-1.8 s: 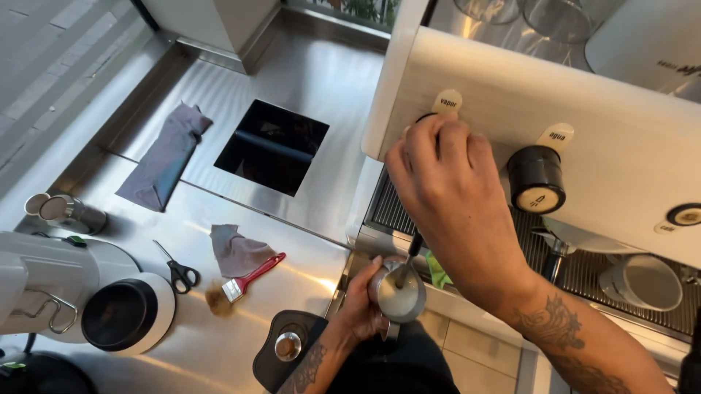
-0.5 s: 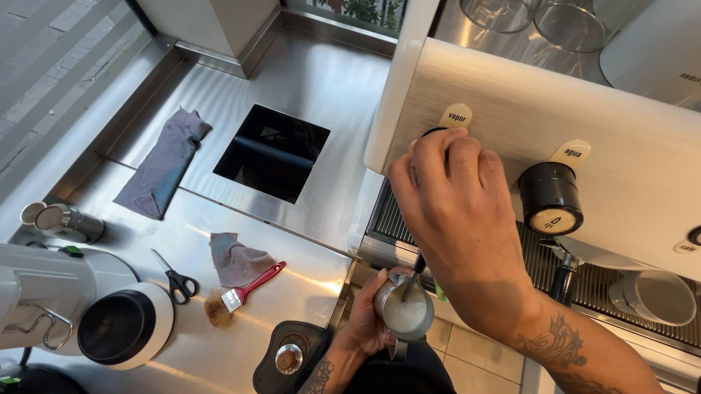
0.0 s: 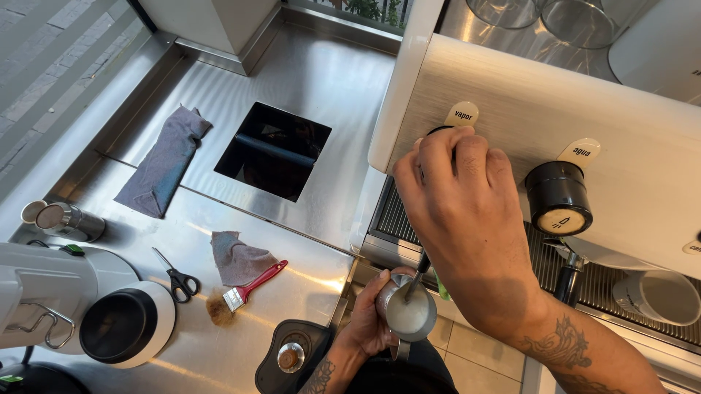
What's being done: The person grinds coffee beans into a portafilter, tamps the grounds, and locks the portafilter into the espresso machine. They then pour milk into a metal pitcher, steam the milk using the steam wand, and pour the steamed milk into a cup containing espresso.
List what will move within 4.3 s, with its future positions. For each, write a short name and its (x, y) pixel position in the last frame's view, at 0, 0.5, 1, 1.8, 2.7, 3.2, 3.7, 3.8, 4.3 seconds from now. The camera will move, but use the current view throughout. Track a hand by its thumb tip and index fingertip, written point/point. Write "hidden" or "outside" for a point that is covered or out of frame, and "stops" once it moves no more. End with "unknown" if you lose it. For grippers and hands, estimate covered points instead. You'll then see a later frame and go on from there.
black steam knob: (442, 134) (442, 133) (442, 133) (444, 155) stops
left hand: (384, 269)/(413, 274) (384, 268)/(414, 276) (383, 269)/(411, 274) (381, 266)/(408, 273) (357, 274)/(381, 280) (394, 353)/(396, 357) (386, 335)/(388, 347) (387, 335)/(392, 347) (391, 340)/(390, 354)
right hand: (443, 188)/(434, 148) (444, 188)/(433, 152) (442, 189)/(433, 154) (441, 321)/(443, 267) (383, 342)/(392, 271) (387, 331)/(390, 267) (407, 314)/(397, 260) (416, 279)/(393, 262) (421, 267)/(378, 275)

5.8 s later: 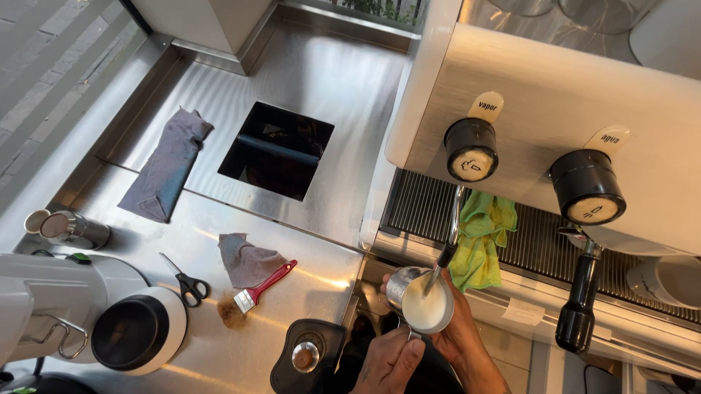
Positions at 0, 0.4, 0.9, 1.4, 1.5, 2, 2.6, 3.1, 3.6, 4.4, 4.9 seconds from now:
small crumpled green cloth: (482, 239) (482, 239) (482, 239) (482, 239) (482, 239) (482, 239) (482, 239) (482, 239) (482, 239) (482, 239) (466, 236)
right hand: (445, 267)/(403, 272) (442, 264)/(401, 270) (439, 261)/(399, 272) (439, 261)/(401, 271) (439, 260)/(401, 271) (438, 261)/(399, 271) (439, 261)/(399, 271) (440, 261)/(398, 271) (439, 263)/(402, 269) (412, 161)/(463, 87) (461, 234)/(479, 203)

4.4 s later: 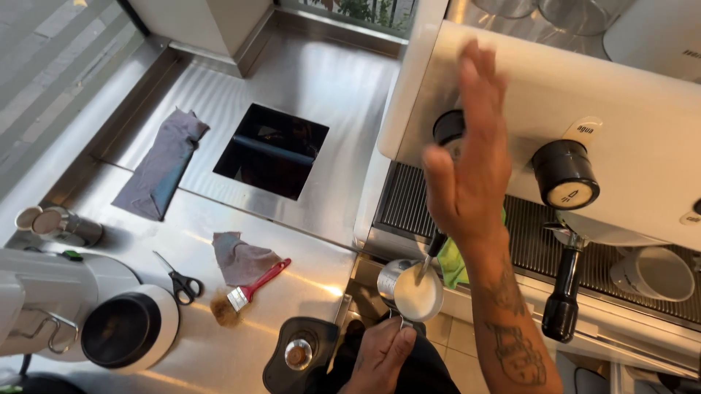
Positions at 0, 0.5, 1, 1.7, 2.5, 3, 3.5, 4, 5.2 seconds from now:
metal milk pitcher: (412, 290) (407, 292) (407, 296) (408, 295) (334, 303) (326, 290) (332, 294) (338, 298) (386, 298)
small crumpled green cloth: (452, 260) (456, 227) (459, 229) (459, 236) (388, 306) (420, 319) (413, 286) (414, 198) (422, 200)
metal steam wand: (436, 245) (436, 245) (436, 245) (436, 245) (444, 227) (445, 232) (446, 232) (437, 184) (434, 179)
left hand: (408, 326)/(405, 341) (402, 327)/(396, 343) (400, 327)/(392, 348) (401, 322)/(391, 348) (331, 337)/(335, 358) (316, 322)/(323, 348) (324, 326)/(332, 350) (333, 333)/(338, 356) (379, 331)/(353, 261)
right hand: (402, 142)/(448, 71) (451, 224)/(468, 195) (467, 220)/(469, 204) (482, 226)/(471, 223) (418, 280)/(409, 268) (404, 291)/(399, 303) (418, 292)/(435, 272) (424, 188)/(442, 170) (406, 260)/(377, 279)

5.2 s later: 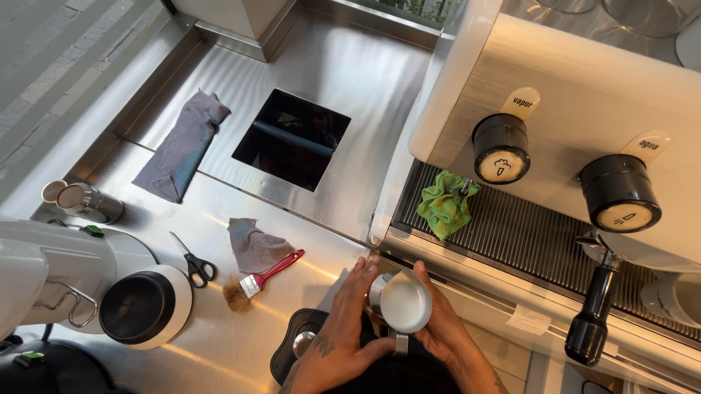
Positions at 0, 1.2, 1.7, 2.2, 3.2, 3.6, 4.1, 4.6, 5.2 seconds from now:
metal milk pitcher: (402, 302) (399, 315) (438, 339) outside outside outside outside outside outside
left hand: (393, 335)/(371, 262) (406, 350)/(389, 278) (456, 361)/(424, 293) outside/(599, 382) outside outside outside outside outside
right hand: (425, 264)/(392, 280) (409, 273)/(385, 285) (494, 344)/(481, 349) outside outside outside outside outside outside

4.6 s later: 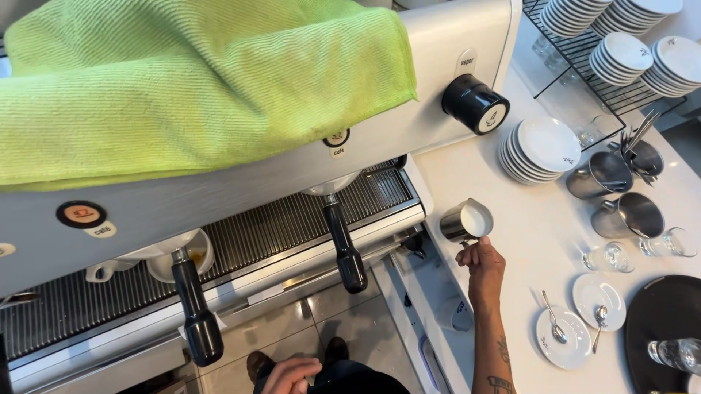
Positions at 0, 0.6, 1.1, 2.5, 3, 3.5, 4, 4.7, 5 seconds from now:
metal milk pitcher: (468, 221) (465, 235) (372, 331) (321, 380) (324, 384) (334, 387) (335, 390) (328, 372) (321, 371)
left hand: (304, 374)/(314, 366) (319, 378)/(328, 365) (313, 357)/(328, 326) (277, 393)/(301, 362) outside/(300, 361) outside/(308, 360) outside/(310, 362) (266, 383)/(301, 357) (256, 385)/(289, 354)
right hand: (486, 238)/(476, 262) (494, 254)/(489, 281) (424, 345)/(422, 363) (349, 393)/outside (354, 393)/outside outside outside (357, 383)/(379, 393) (355, 376)/(370, 389)

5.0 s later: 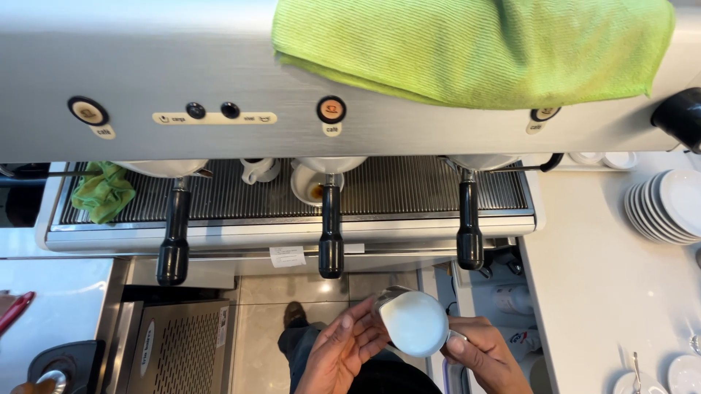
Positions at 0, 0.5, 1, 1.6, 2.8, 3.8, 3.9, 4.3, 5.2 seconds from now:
metal milk pitcher: (413, 322) (397, 302) (409, 294) (410, 285) (407, 289) (404, 294) (404, 307) outside outside
left hand: (343, 313)/(371, 301) (278, 285)/(298, 268) (192, 228)/(160, 198) (198, 236)/(177, 210) (197, 239)/(175, 212) (161, 240)/(188, 226) (185, 251)/(207, 250) (355, 382)/(374, 382) outside
right hand: (451, 336)/(454, 356) (436, 327)/(433, 356) (448, 326)/(433, 350) (447, 311)/(426, 329) (446, 314)/(430, 339) (441, 328)/(424, 356) (440, 346)/(422, 371) outside outside

